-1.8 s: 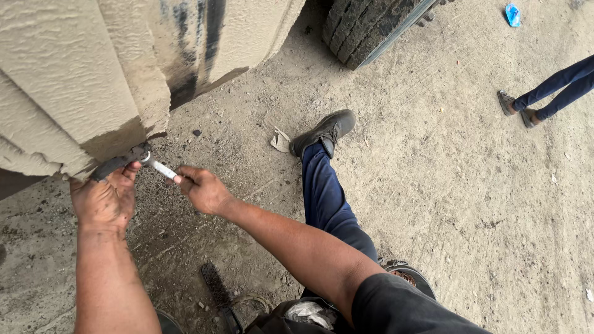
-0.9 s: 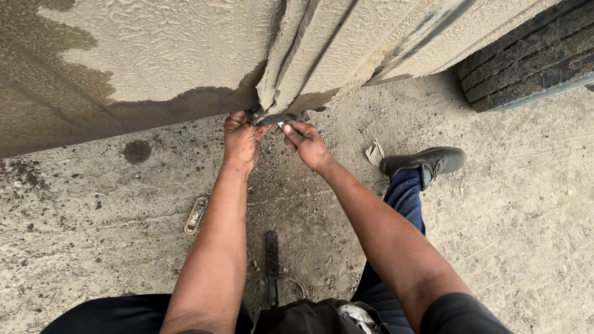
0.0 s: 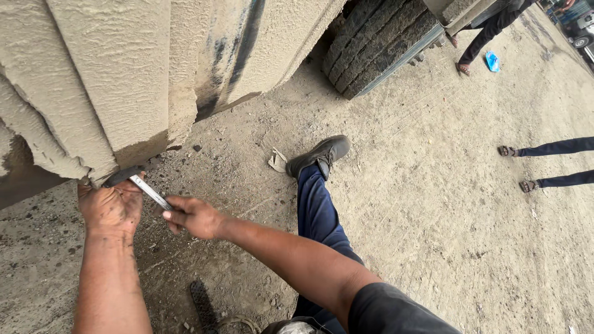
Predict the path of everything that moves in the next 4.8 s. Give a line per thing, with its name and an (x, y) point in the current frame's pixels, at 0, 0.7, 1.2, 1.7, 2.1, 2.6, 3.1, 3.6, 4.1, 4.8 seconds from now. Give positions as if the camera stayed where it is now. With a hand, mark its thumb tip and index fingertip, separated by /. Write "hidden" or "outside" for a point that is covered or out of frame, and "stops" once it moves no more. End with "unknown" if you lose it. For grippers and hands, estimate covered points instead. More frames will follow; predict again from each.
silver ring wrench: (162, 202) (177, 182) (191, 173) (166, 183) (140, 182) (151, 212) (206, 166) (196, 164) (141, 199) (161, 205)
left hand: (105, 162)/(106, 155) (165, 182)/(189, 180) (196, 174)/(205, 181) (177, 181)/(181, 186) (146, 178)/(143, 190) (142, 186)/(148, 184) (182, 156)/(185, 153) (169, 156)/(178, 156) (145, 186)/(155, 189) (165, 197)/(174, 197)
right hand: (161, 210)/(158, 215) (197, 196)/(199, 211) (218, 204)/(211, 209) (181, 216)/(166, 217) (180, 259)/(177, 249) (273, 243)/(264, 244) (268, 248)/(263, 249) (256, 252)/(253, 252) (262, 245)/(260, 244) (256, 256)/(255, 256)

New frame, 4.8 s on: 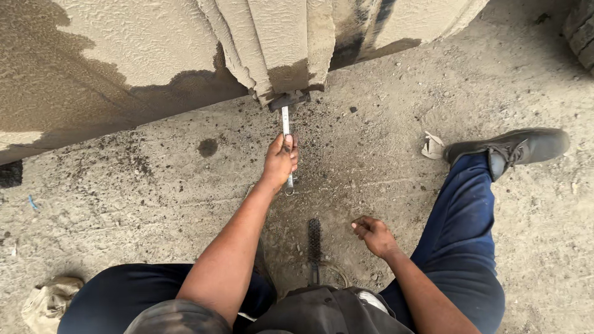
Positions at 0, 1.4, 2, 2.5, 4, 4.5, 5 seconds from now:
silver ring wrench: (288, 147) (335, 114) (317, 139) (247, 151) (335, 125) (338, 112) (308, 163)
left hand: (292, 142)/(298, 144) (316, 105)/(317, 104) (300, 117)/(308, 121) (268, 124)/(270, 128) (287, 100)/(293, 97) (283, 102)/(289, 104) (302, 116)/(307, 116)
right hand: (354, 226)/(356, 227) (346, 222)/(346, 224) (347, 224)/(348, 225) (352, 225)/(353, 225) (327, 129)/(337, 133) (337, 114)/(351, 124) (317, 172)/(307, 178)

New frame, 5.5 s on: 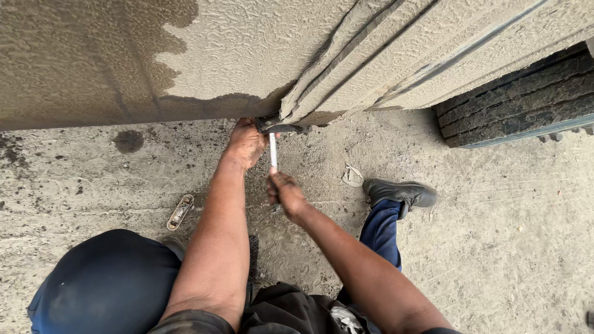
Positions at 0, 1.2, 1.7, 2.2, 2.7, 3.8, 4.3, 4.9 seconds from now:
silver ring wrench: (274, 167) (259, 165) (271, 168) (314, 141) (313, 143) (254, 169) (316, 134) (322, 129)
left hand: (263, 125)/(261, 121) (272, 125)/(273, 124) (261, 121)/(263, 125) (275, 121)/(274, 122) (275, 120)/(277, 115) (261, 117)/(259, 118) (272, 124)/(265, 121) (278, 125)/(269, 124)
right hand: (272, 169)/(268, 183) (257, 173)/(248, 185) (273, 172)/(268, 188) (306, 144)/(312, 147) (303, 149)/(308, 155) (256, 169)/(246, 179) (309, 139)/(316, 142) (317, 126)/(327, 128)

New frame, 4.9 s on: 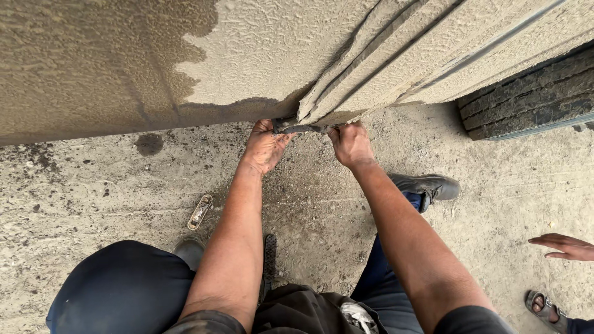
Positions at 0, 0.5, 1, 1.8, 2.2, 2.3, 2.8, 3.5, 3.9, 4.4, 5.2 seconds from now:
silver ring wrench: (332, 131) (252, 164) (258, 165) (339, 128) (324, 133) (304, 155) (260, 164) (342, 123) (327, 135) (253, 166) (344, 126)
left hand: (288, 126)/(279, 125) (273, 123)/(275, 124) (265, 114)/(265, 117) (288, 124)/(279, 121) (286, 127)/(280, 119) (287, 125)/(281, 118) (273, 117)/(273, 121) (285, 122)/(274, 127) (283, 121)/(276, 125) (278, 120)/(279, 122) (285, 124)/(278, 127)
right hand: (327, 127)/(337, 130) (251, 169)/(239, 174) (253, 174)/(246, 180) (332, 124)/(344, 133) (319, 143)/(326, 145) (296, 160)/(295, 159) (258, 173)/(252, 184) (334, 120)/(350, 124) (323, 138)/(335, 138) (248, 174)/(240, 182) (338, 132)/(343, 138)

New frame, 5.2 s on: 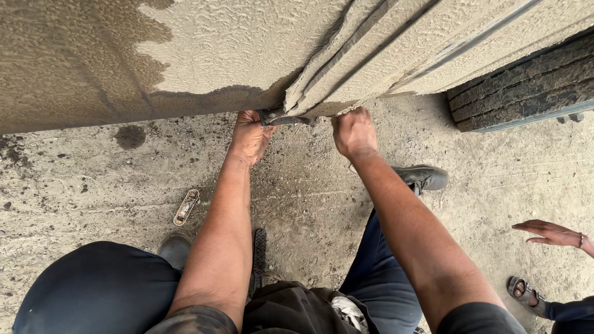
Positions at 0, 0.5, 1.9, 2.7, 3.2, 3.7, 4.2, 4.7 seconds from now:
silver ring wrench: (335, 120) (319, 134) (338, 121) (265, 165) (260, 163) (329, 129) (242, 159) (284, 160)
left hand: (274, 118)/(268, 121) (276, 118)/(272, 117) (277, 117)/(272, 119) (271, 112)/(274, 110) (267, 116)/(270, 116) stops
right hand: (329, 126)/(334, 132) (317, 136)/(324, 134) (334, 116)/(349, 135) (261, 173)/(258, 168) (251, 175)/(250, 185) (323, 132)/(332, 139) (241, 179)/(236, 174) (278, 173)/(278, 179)

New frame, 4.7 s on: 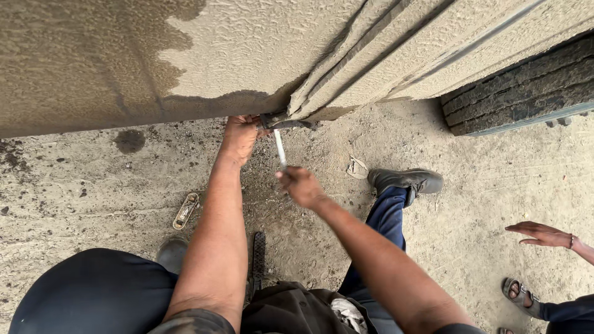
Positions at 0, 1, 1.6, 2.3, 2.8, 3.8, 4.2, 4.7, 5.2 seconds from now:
silver ring wrench: (282, 160) (248, 164) (326, 135) (265, 169) (264, 167) (295, 150) (251, 160) (322, 131) (319, 135)
left hand: (267, 118)/(267, 117) (270, 122)/(270, 122) (272, 118)/(268, 118) (269, 121)/(273, 121) (268, 121)/(268, 122) (273, 114)/(270, 116) (264, 113)/(266, 119) (280, 120)/(276, 117) (277, 117)/(275, 123)
right hand: (276, 173)/(276, 179) (239, 173)/(231, 178) (317, 140)/(327, 142) (262, 170)/(258, 170) (256, 177)/(255, 187) (288, 160)/(291, 156) (246, 171)/(241, 180) (326, 137)/(331, 143) (316, 140)/(325, 142)

